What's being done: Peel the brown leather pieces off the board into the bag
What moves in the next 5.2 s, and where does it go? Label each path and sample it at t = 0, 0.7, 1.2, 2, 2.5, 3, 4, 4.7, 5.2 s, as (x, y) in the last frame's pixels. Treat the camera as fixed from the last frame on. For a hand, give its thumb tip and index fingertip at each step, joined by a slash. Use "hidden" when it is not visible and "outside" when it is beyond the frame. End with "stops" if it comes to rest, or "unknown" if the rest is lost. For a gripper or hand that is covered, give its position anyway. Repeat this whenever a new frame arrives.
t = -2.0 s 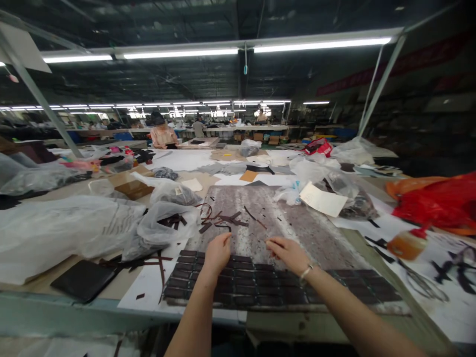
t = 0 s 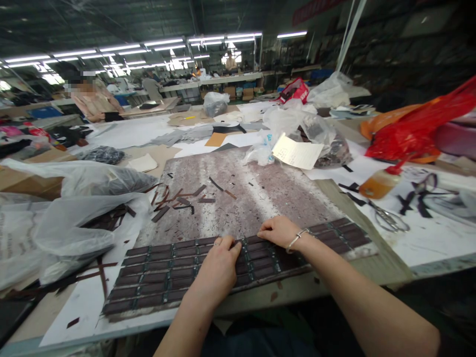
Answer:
brown leather strip: (207, 200) (207, 200) (207, 200) (209, 200) (272, 223) (278, 232) (276, 235) (270, 235) (270, 235)
left hand: (232, 258)/(244, 246) (237, 258)/(246, 243) (233, 245)/(239, 241) (209, 203)/(207, 205) (275, 229)/(276, 225) (256, 242)/(265, 238) (261, 249)/(270, 236) (207, 211)/(210, 207) (163, 218)/(161, 216)
right hand: (259, 233)/(260, 236) (265, 230)/(265, 231) (264, 244)/(262, 250) (269, 241)/(264, 245) (276, 223)/(273, 223) (285, 225)/(282, 225) (282, 226)/(282, 228) (286, 243)/(279, 248) (288, 247)/(279, 243)

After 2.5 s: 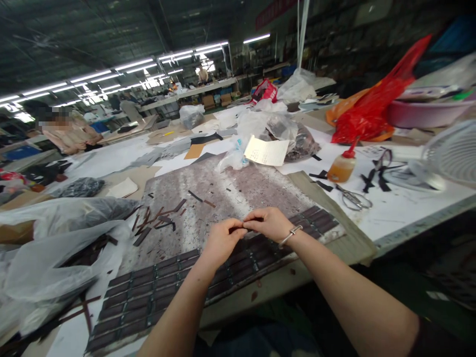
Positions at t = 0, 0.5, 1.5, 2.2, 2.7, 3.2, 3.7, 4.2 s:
brown leather strip: (242, 226) (253, 233) (253, 236) (248, 238) (248, 238) (248, 238) hidden hidden
brown leather strip: (142, 236) (142, 236) (142, 236) (142, 236) (142, 236) (146, 230) (264, 226) (268, 223)
left hand: (245, 232)/(247, 227) (232, 248)/(242, 241) (237, 253)/(247, 238) (181, 227)/(186, 221) (145, 240)/(144, 239) (155, 229)/(152, 228) (264, 230)/(261, 228) (263, 224)/(263, 219)
right hand: (245, 226)/(244, 226) (259, 225)/(257, 225) (257, 226)/(258, 228) (259, 243)/(256, 249) (262, 246)/(255, 244) (267, 244)/(259, 244) (270, 225)/(266, 225) (279, 222)/(274, 219)

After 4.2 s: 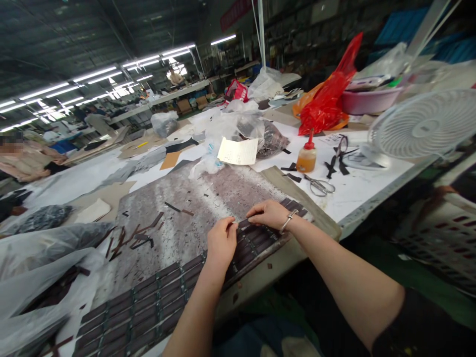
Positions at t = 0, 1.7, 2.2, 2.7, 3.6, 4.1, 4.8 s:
brown leather strip: (139, 244) (139, 244) (141, 240) (142, 226) (262, 207) (262, 210) (263, 213)
left hand: (236, 226)/(236, 221) (216, 236)/(221, 223) (138, 244)/(146, 235) (147, 231)/(146, 229) (248, 224)/(255, 218) (251, 228)/(257, 218) (256, 229)/(261, 218)
right hand: (250, 221)/(247, 219) (251, 225)/(251, 231) (264, 209)/(253, 210) (259, 201)/(251, 198) (272, 199)/(271, 202) (270, 204)/(270, 207) (271, 213)/(269, 219)

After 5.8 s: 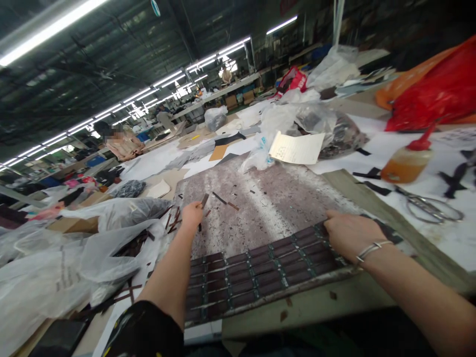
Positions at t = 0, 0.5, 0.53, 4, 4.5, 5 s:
brown leather strip: (205, 200) (327, 213) (331, 214) hidden hidden hidden
bunch of brown leather strips: hidden hidden hidden hidden (125, 237) (119, 250)
left hand: (204, 205)/(206, 206) (318, 219)/(317, 221) (322, 217)/(322, 219) (135, 244)/(132, 246) (119, 235)/(118, 233) (117, 243)/(116, 238)
right hand: (337, 230)/(333, 235) (340, 200)/(332, 190) (342, 200)/(335, 193) unknown

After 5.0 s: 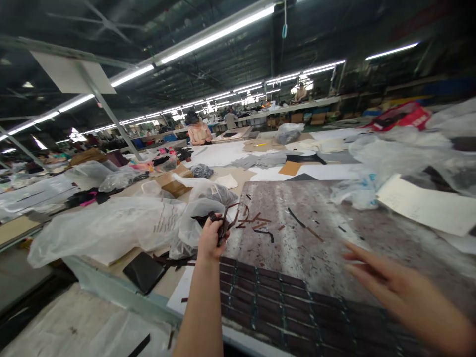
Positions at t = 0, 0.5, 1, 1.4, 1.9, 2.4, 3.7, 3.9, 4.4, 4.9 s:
bunch of brown leather strips: (222, 227) (230, 238) (205, 243) (201, 243) (201, 243) (202, 245) (211, 246) (218, 249) (220, 251) (210, 247)
brown leather strip: hidden (246, 238) (233, 251) (227, 254) stops
brown leather strip: hidden hidden hidden hidden hidden hidden hidden hidden (237, 246) (238, 257)
left hand: (224, 221)/(220, 216) (236, 240)/(235, 232) (205, 236)/(202, 231) (201, 235)/(199, 230) (201, 236)/(199, 231) (202, 236)/(199, 231) (209, 238)/(208, 232) (218, 242)/(217, 234) (223, 243)/(221, 235) (210, 237)/(207, 232)
right hand: (349, 267)/(342, 246) (250, 234)/(249, 235) (239, 248)/(239, 249) (231, 251)/(233, 252) (233, 252)/(236, 254) (231, 255)/(233, 256) (241, 254)/(233, 256) (240, 237)/(236, 233) (244, 246)/(244, 247) (247, 261)/(249, 264)

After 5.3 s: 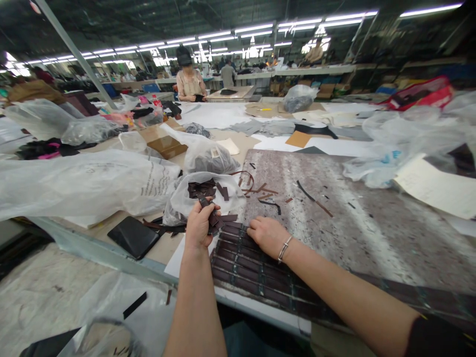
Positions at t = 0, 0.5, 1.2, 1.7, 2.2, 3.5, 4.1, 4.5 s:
bunch of brown leather strips: (214, 216) (216, 217) (224, 217) stops
left hand: (216, 204)/(211, 198) (219, 204)/(214, 198) (227, 207)/(222, 200) (218, 204)/(212, 198) (220, 202)/(215, 196) stops
right hand: (252, 234)/(253, 236) (256, 230)/(252, 225) (265, 214)/(261, 210) (251, 231)/(252, 228) stops

